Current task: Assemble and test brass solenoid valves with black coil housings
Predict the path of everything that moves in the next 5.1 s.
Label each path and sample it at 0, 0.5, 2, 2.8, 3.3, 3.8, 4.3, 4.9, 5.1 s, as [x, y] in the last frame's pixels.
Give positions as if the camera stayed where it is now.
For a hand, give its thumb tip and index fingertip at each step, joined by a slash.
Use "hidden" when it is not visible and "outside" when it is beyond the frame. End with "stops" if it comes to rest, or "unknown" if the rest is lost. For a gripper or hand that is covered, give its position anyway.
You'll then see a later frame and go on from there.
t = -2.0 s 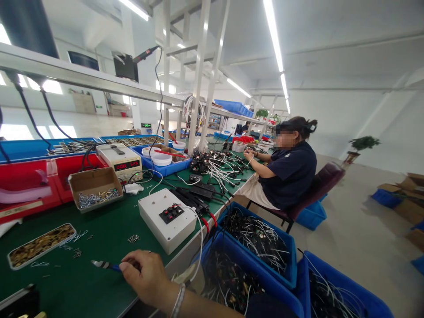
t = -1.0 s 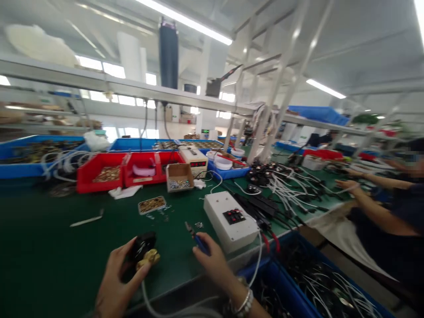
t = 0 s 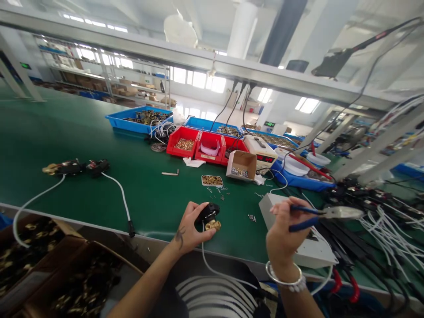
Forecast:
brass solenoid valve with black housing: [209, 217] [209, 216] [208, 215] [210, 222] [213, 222] [207, 227] [211, 227] [210, 223] [215, 227]
blue-handled pliers: [319, 216] [227, 221] [233, 211] [238, 231] [229, 225] [216, 227] [219, 219] [232, 222] [237, 227]
left hand: [212, 228]/[209, 204] [211, 227]/[209, 204] [210, 226]/[208, 203] [211, 231]/[208, 206] [212, 235]/[212, 209] [211, 231]/[210, 212] [212, 233]/[210, 214] [210, 230]/[211, 209] [214, 235]/[214, 213]
right hand: [277, 203]/[273, 195] [237, 213]/[235, 210] [230, 219]/[234, 216] [235, 237]/[234, 228] [226, 225]/[223, 220] [218, 223]/[213, 220] [218, 222]/[215, 217] [240, 226]/[236, 214] [240, 232]/[238, 219]

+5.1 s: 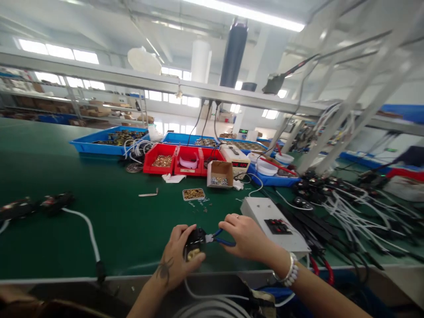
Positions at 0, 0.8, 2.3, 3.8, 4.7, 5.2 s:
brass solenoid valve with black housing: [195, 244] [165, 246] [213, 249] [189, 232] [186, 235] [185, 236]
blue-handled pliers: [217, 238] [250, 223] hidden [197, 238] stops
small metal cotter pin: hidden hidden hidden [204, 198] [188, 225] [184, 228]
left hand: [195, 253]/[193, 229] [170, 246]/[163, 230] [218, 275]/[199, 228] [193, 247]/[184, 223] stops
right hand: [220, 243]/[217, 229] [239, 223]/[239, 215] [247, 223]/[215, 225] [201, 190]/[203, 191] [193, 224]/[189, 225] [187, 225]/[185, 232]

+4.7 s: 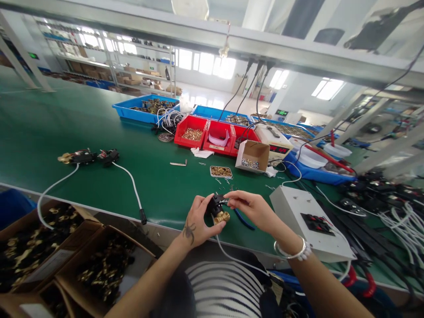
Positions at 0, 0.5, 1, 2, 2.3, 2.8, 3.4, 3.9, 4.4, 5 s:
brass solenoid valve with black housing: [218, 209] [217, 209] [217, 210] [218, 209] [224, 214] [232, 226] [232, 228] [228, 218] [244, 224] [245, 229]
small metal cotter pin: [223, 201] [218, 202] [217, 202] [220, 200] [229, 208] [230, 223] [230, 225] hidden hidden hidden
left hand: [221, 221]/[214, 194] [221, 220]/[216, 195] [222, 221]/[216, 195] [222, 222]/[217, 196] [227, 231]/[218, 195] [235, 246]/[228, 202] [236, 246]/[230, 202] [234, 240]/[223, 199] [230, 233]/[231, 208] [233, 240]/[233, 216]
right hand: [230, 201]/[224, 201] [221, 200]/[219, 206] [223, 199]/[219, 206] [223, 199]/[221, 203] [235, 206]/[234, 208] [241, 216]/[238, 223] [240, 218]/[236, 224] [266, 213]/[245, 178] [266, 209]/[244, 196] [264, 226]/[244, 204]

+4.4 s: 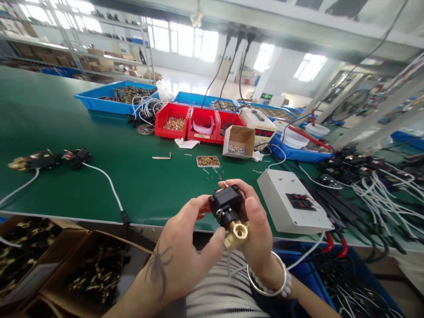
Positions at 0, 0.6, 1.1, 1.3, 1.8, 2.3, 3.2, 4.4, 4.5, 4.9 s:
brass solenoid valve with black housing: [229, 214] [229, 220] [226, 213] [206, 206] [208, 195] [208, 198] [210, 199] [213, 205] [213, 205] [214, 198]
blue-handled pliers: [226, 208] [226, 208] [226, 208] [226, 208] [224, 195] [245, 189] [270, 176] [220, 203] [221, 205] [287, 172]
left hand: [216, 225]/[216, 199] [219, 232]/[218, 207] [229, 241]/[214, 196] [210, 219]/[198, 195] [213, 207]/[203, 186] [213, 210]/[205, 188] [213, 211]/[207, 189] [218, 215]/[212, 188] [218, 216]/[212, 188] [214, 210]/[210, 199]
right hand: [250, 196]/[228, 184] [248, 216]/[228, 194] [248, 195]/[226, 186] [230, 196]/[227, 181] [226, 201]/[225, 192] [249, 184]/[245, 175] [254, 181]/[250, 174] [223, 204]/[213, 200] [225, 205]/[213, 201] [267, 179]/[264, 172]

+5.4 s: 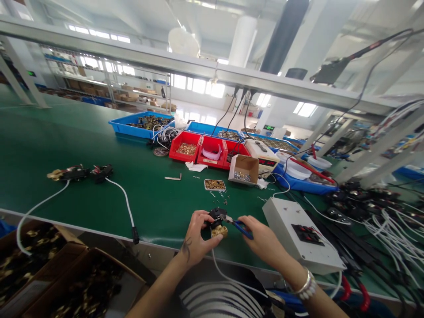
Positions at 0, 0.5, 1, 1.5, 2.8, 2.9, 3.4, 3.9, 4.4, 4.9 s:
blue-handled pliers: [239, 226] [273, 209] [237, 227] [283, 204] [269, 206] [271, 211] [248, 220] [226, 223] [284, 200] [239, 226]
left hand: [219, 235]/[214, 223] [220, 235]/[215, 223] [220, 234]/[213, 208] [220, 234]/[214, 208] [220, 235]/[215, 209] stops
right hand: [247, 227]/[241, 222] [259, 211]/[257, 206] [245, 221]/[242, 217] [263, 205]/[261, 199] [255, 207]/[250, 202] [255, 208]/[249, 201] [241, 225]/[240, 221] [228, 225]/[220, 220] [266, 206]/[264, 198] [253, 218]/[251, 213]

